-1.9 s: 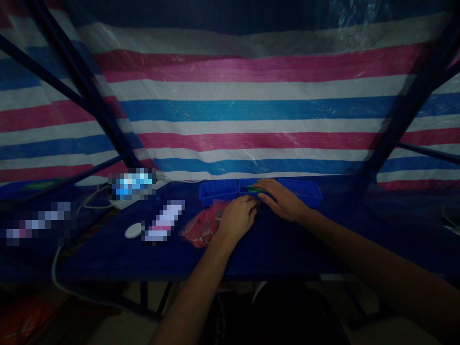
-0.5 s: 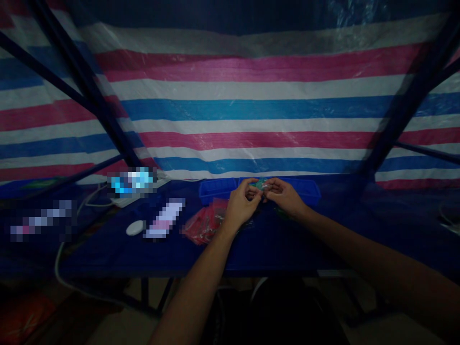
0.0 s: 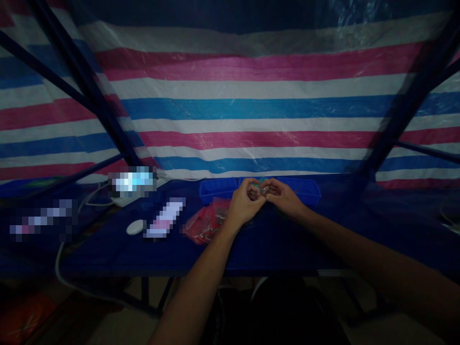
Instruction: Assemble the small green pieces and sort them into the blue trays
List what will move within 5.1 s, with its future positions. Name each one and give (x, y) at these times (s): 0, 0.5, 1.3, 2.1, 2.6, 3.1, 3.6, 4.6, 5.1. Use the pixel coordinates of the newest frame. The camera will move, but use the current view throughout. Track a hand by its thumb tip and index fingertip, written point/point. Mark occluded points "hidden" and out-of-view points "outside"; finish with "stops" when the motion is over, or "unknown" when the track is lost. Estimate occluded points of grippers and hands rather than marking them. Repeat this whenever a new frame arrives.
small green piece: (264, 192) (262, 189) (261, 183) (291, 172) hidden hidden hidden hidden hidden
left hand: (263, 197)/(261, 185) (261, 193)/(260, 181) (259, 188)/(261, 187) (265, 213)/(264, 205) (260, 203)/(265, 199) (259, 197)/(260, 177) (261, 197)/(259, 179) (261, 197)/(255, 178) (258, 191)/(260, 190)
right hand: (265, 198)/(262, 189) (265, 194)/(264, 187) (267, 186)/(267, 180) (292, 176)/(289, 174) (284, 179)/(282, 178) (264, 195)/(263, 192) (265, 194)/(264, 189) (265, 193)/(266, 188) (266, 199)/(260, 195)

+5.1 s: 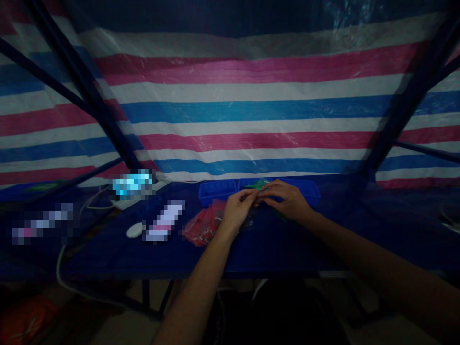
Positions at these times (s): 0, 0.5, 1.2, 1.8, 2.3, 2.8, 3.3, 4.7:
small green piece: (257, 194) (257, 189) (263, 190) (287, 184) hidden hidden hidden hidden
left hand: (257, 192)/(259, 192) (258, 195)/(249, 188) (261, 195)/(252, 184) (257, 210)/(257, 207) (257, 211)/(262, 206) (258, 201)/(260, 187) (262, 198)/(258, 187) (263, 198)/(263, 192)
right hand: (265, 201)/(258, 196) (265, 193)/(263, 181) (264, 198)/(264, 186) (287, 184)/(286, 179) (278, 183)/(277, 178) (264, 200)/(258, 192) (265, 196)/(263, 191) (265, 193)/(268, 184)

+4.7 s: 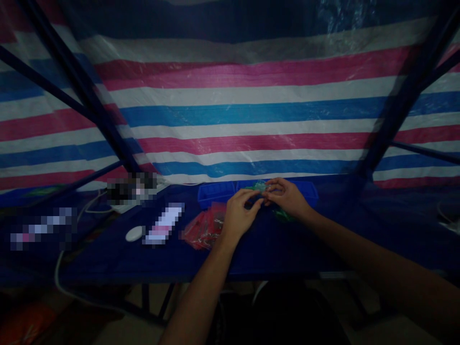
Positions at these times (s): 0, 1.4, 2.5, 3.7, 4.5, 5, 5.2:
small green piece: (263, 195) (254, 199) (260, 189) hidden hidden hidden hidden
small green piece: hidden hidden hidden hidden (271, 188) (260, 197) (257, 190)
left hand: (262, 200)/(262, 193) (255, 197)/(256, 196) (256, 195)/(252, 185) (261, 209)/(258, 203) (249, 206)/(259, 200) (260, 198)/(261, 191) (257, 198)/(257, 189)
right hand: (264, 195)/(266, 186) (260, 207)/(258, 202) (268, 191)/(269, 185) (276, 181)/(275, 180) (273, 190)/(272, 190) (259, 205)/(258, 193) (261, 201)/(261, 189)

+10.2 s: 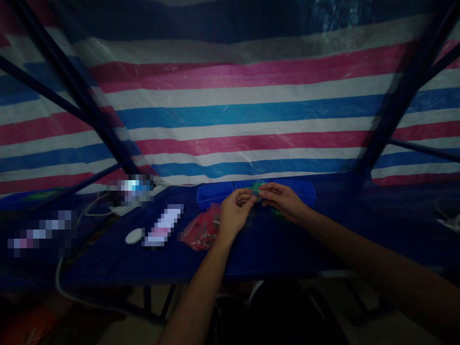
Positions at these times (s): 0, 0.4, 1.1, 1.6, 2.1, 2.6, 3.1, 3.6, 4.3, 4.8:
small green piece: (257, 193) (257, 191) (257, 194) (260, 194) (254, 197) (255, 194) (275, 176) hidden hidden hidden
small green piece: hidden hidden hidden hidden hidden hidden hidden (271, 186) (256, 198) (258, 193)
left hand: (257, 199)/(253, 193) (259, 201)/(253, 192) (260, 204)/(256, 193) (260, 201)/(257, 194) (253, 196)/(251, 194) (258, 200)/(248, 194) (256, 202)/(254, 201) (254, 211)/(258, 203) (256, 201)/(254, 186) (257, 198)/(259, 190)
right hand: (262, 195)/(261, 190) (263, 195)/(262, 185) (262, 195)/(262, 188) (262, 193)/(267, 186) (260, 204)/(256, 200) (260, 199)/(259, 194) (277, 180)/(275, 177) (273, 188)/(272, 187) (261, 201)/(260, 196) (261, 204)/(256, 203)

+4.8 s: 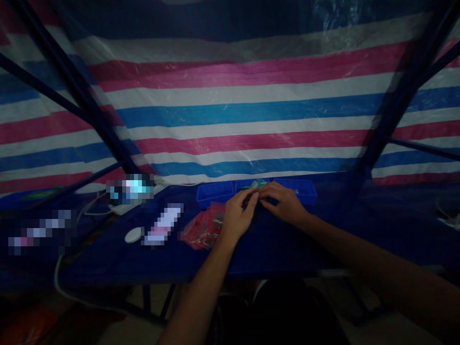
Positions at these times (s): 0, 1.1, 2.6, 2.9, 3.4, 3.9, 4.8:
small green piece: hidden hidden hidden (271, 186) (258, 191) stops
left hand: (257, 196)/(259, 189) (254, 197)/(253, 193) (257, 213)/(256, 207) (256, 212)/(261, 206) (258, 203)/(260, 189) (258, 198)/(250, 183) (257, 199)/(251, 186)
right hand: (262, 202)/(256, 202) (261, 199)/(259, 198) (277, 186)/(282, 185) (273, 187)/(274, 188) (264, 198)/(260, 191) (264, 194)/(263, 192) (263, 196)/(259, 189)

